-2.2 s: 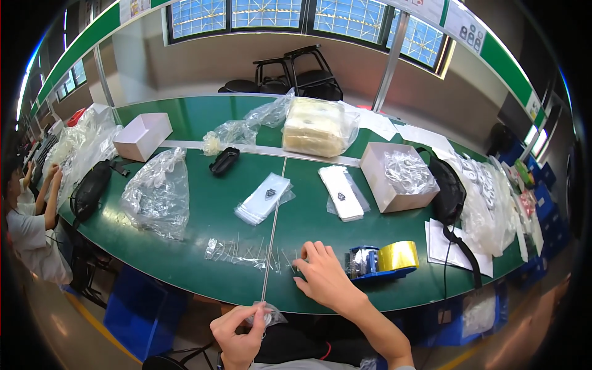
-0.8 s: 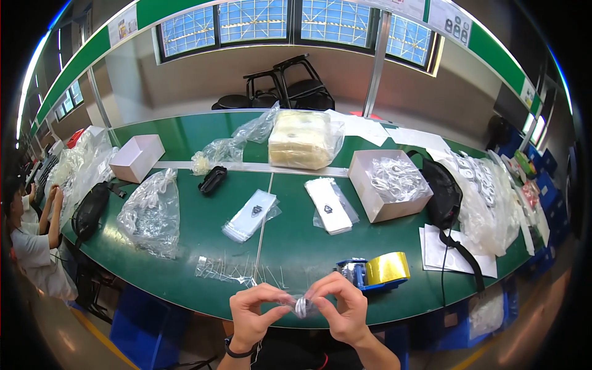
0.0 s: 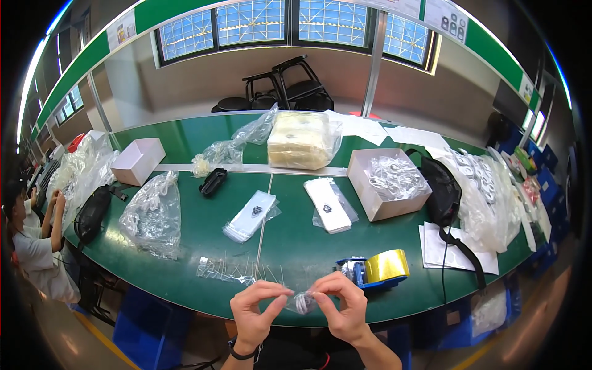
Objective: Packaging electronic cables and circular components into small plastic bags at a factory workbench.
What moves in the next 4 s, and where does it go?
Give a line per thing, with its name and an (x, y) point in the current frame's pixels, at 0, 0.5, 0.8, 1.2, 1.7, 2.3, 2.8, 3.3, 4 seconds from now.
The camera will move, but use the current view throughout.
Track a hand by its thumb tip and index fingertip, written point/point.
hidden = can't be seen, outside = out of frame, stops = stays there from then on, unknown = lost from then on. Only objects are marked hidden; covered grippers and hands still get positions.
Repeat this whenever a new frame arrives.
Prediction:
small clear bag with coiled white cable: (302, 302) (295, 303) (298, 304) (306, 304) (300, 308) (302, 326) (312, 327) (318, 326) (375, 172)
left hand: (282, 293)/(283, 293) (286, 292)/(284, 289) (283, 294)/(282, 290) (292, 300)/(291, 293) (288, 299)/(288, 292) (280, 326)/(285, 316) (286, 335)/(295, 329) (307, 327)/(308, 320) (231, 293)/(233, 289)
right hand: (315, 295)/(316, 293) (303, 304)/(306, 293) (313, 299)/(316, 295) (316, 299)/(316, 294) (320, 295)/(321, 291) (325, 322)/(319, 319) (330, 332)/(323, 326) (323, 327)/(323, 315) (375, 179)/(381, 167)

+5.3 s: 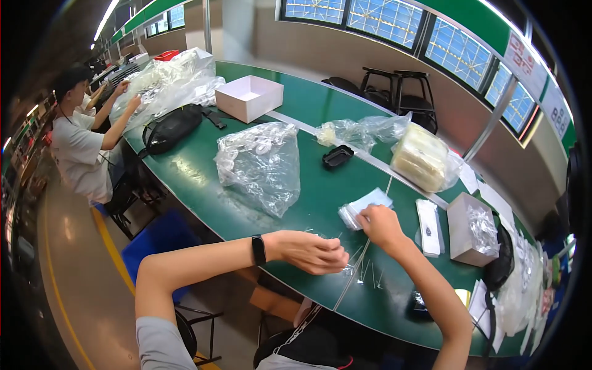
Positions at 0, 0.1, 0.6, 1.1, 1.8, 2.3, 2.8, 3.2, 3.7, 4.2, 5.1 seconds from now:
small clear plastic bag: hidden hidden hidden (360, 210) (379, 205) (300, 191) (195, 263) (206, 265) (225, 267) (241, 260) (253, 229)
large clear bag of white cables: (260, 166) (260, 166) (260, 166) (260, 166) (260, 166) (260, 166) (260, 166) (258, 155) (259, 156) (259, 153) (260, 158)
left hand: (329, 257)/(333, 254) (335, 262)/(338, 258) (345, 216)/(347, 200) (349, 219)/(348, 204) (350, 219)/(355, 198) (309, 200)/(314, 182) (178, 242)/(183, 235) (199, 252)/(204, 254) (212, 258)/(232, 260) (237, 256)/(237, 255) (245, 225)/(248, 224)
right hand: (360, 218)/(364, 220) (360, 216)/(362, 217) (359, 211)/(362, 215) (363, 212)/(366, 219) (388, 203)/(391, 207) (308, 204)/(300, 197) (239, 172)/(249, 166) (234, 165)/(242, 165) (260, 156)/(261, 146) (274, 170)/(272, 165) (266, 205)/(272, 199)

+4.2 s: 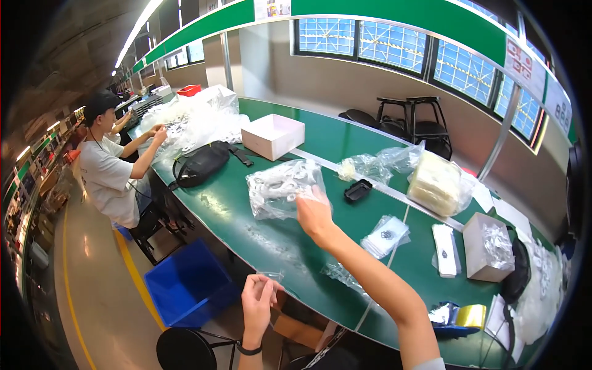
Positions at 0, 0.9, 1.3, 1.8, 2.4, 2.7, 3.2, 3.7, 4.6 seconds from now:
small clear plastic bag: (271, 285) (283, 257) (287, 279) (323, 289) (339, 315) (345, 316) (345, 329) (361, 323) (391, 298)
coiled white cable: hidden (290, 227) (311, 242) (348, 281) (366, 300) (377, 292) (387, 294) (389, 295) (391, 300)
left hand: (268, 282)/(268, 281) (276, 254)/(278, 253) (281, 268)/(284, 265) (321, 285)/(322, 275) (347, 304)/(351, 296) (360, 297)/(363, 290) (367, 310)/(373, 302) (375, 310)/(379, 298) (393, 288)/(394, 281)
right hand: (301, 204)/(299, 200) (294, 236)/(300, 231) (323, 249)/(322, 239) (364, 282)/(356, 275) (380, 300)/(370, 294) (384, 294)/(381, 283) (392, 291)/(393, 276) (392, 289)/(391, 280) (402, 289)/(403, 281)

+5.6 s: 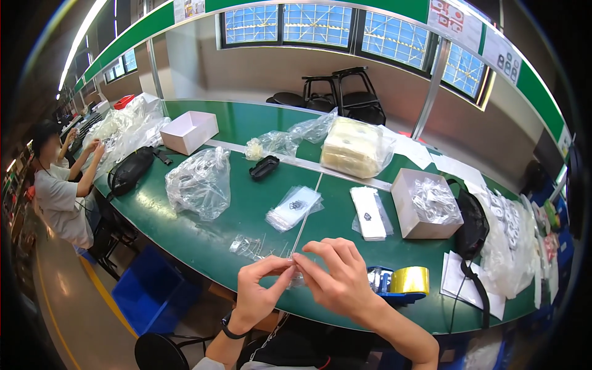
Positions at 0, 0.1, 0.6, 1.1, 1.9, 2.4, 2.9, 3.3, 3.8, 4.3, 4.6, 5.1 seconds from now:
small clear plastic bag: (295, 280) (296, 282) (298, 288) (301, 289) (298, 284) (289, 280) (271, 289) (267, 292) (270, 295) (294, 292) (301, 293) (315, 309)
coiled white cable: (295, 281) (296, 283) hidden hidden hidden (290, 281) (271, 292) (266, 294) (268, 296) (294, 294) (301, 295) (315, 310)
left hand: (290, 269)/(294, 261) (292, 272)/(295, 262) (300, 278)/(304, 265) (301, 274)/(303, 266) (297, 267)/(296, 261) (278, 265)/(284, 262) (254, 278)/(260, 276) (248, 280)/(254, 278) (253, 284)/(259, 280) (280, 283)/(288, 278) (287, 286)/(294, 279) (302, 297)/(309, 292)
right hand: (305, 270)/(299, 257) (304, 271)/(301, 256) (312, 272)/(310, 257) (314, 273)/(311, 261) (307, 263)/(306, 258) (317, 242)/(312, 246) (328, 254)/(328, 254) (323, 275)/(324, 272) (326, 302)/(320, 289) (305, 297)/(308, 283) (314, 297)/(316, 291) (338, 303)/(335, 298)

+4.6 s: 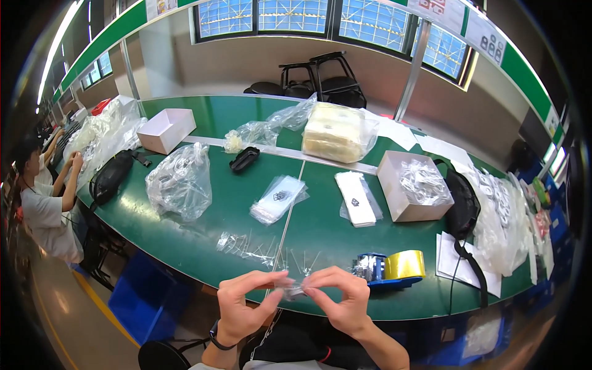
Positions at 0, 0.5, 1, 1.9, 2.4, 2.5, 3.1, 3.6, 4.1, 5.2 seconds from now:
small clear plastic bag: (293, 290) (310, 304) (332, 346) (334, 292) (368, 272) (407, 211) hidden hidden hidden hidden
coiled white cable: (293, 291) (310, 306) (332, 347) (334, 293) (365, 275) (405, 213) hidden hidden hidden hidden
small clear plastic bag: hidden hidden hidden hidden hidden hidden hidden hidden (273, 187) (330, 143)
left hand: (278, 284)/(285, 275) (295, 293)/(301, 287) (303, 358)/(318, 356) (330, 293)/(336, 276) (314, 294)/(317, 285) (297, 291)/(301, 282) (192, 252)/(191, 245) (186, 234)/(186, 226) (256, 202)/(247, 187) (272, 182)/(261, 173)
right hand: (307, 292)/(309, 286) (333, 296)/(330, 291) (356, 366)/(352, 356) (349, 296)/(352, 284) (391, 258)/(389, 255) (429, 199)/(428, 196) (340, 196)/(345, 187) (270, 217)/(281, 212) (278, 176)/(279, 186) (349, 128)/(333, 142)

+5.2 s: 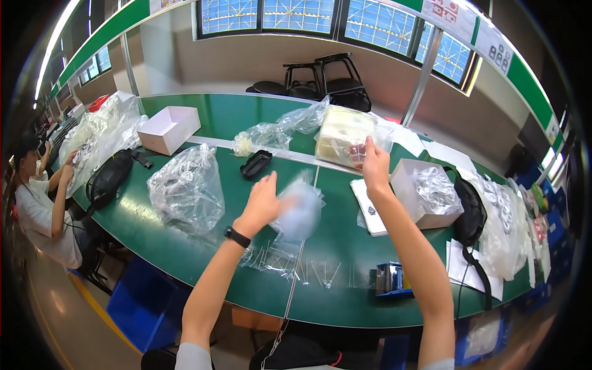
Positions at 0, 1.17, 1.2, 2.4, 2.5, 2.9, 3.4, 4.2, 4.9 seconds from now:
small clear plastic bag: (352, 151) (258, 204) (250, 209) (152, 281) (158, 284) (166, 271) (252, 221) (369, 198) (360, 198)
coiled white cable: hidden hidden hidden hidden hidden hidden (273, 165) (436, 159) (421, 167)
stack of small clear bluish bags: (299, 210) (280, 212) (280, 212) (280, 212) (280, 212) (280, 212) (280, 212) hidden hidden
left hand: (291, 189)/(278, 179) (271, 217)/(252, 175) (263, 224)/(246, 182) (147, 287)/(147, 282) (150, 285)/(154, 283) (156, 266)/(161, 268) (245, 218)/(246, 204) (379, 185)/(380, 183) (371, 182)/(375, 164)
right hand: (372, 136)/(354, 150) (260, 185)/(269, 207) (251, 190)/(260, 212) (187, 201)/(183, 191) (188, 190)/(183, 179) (181, 203)/(177, 194) (277, 174)/(278, 149) (445, 155)/(448, 148) (432, 153)/(430, 150)

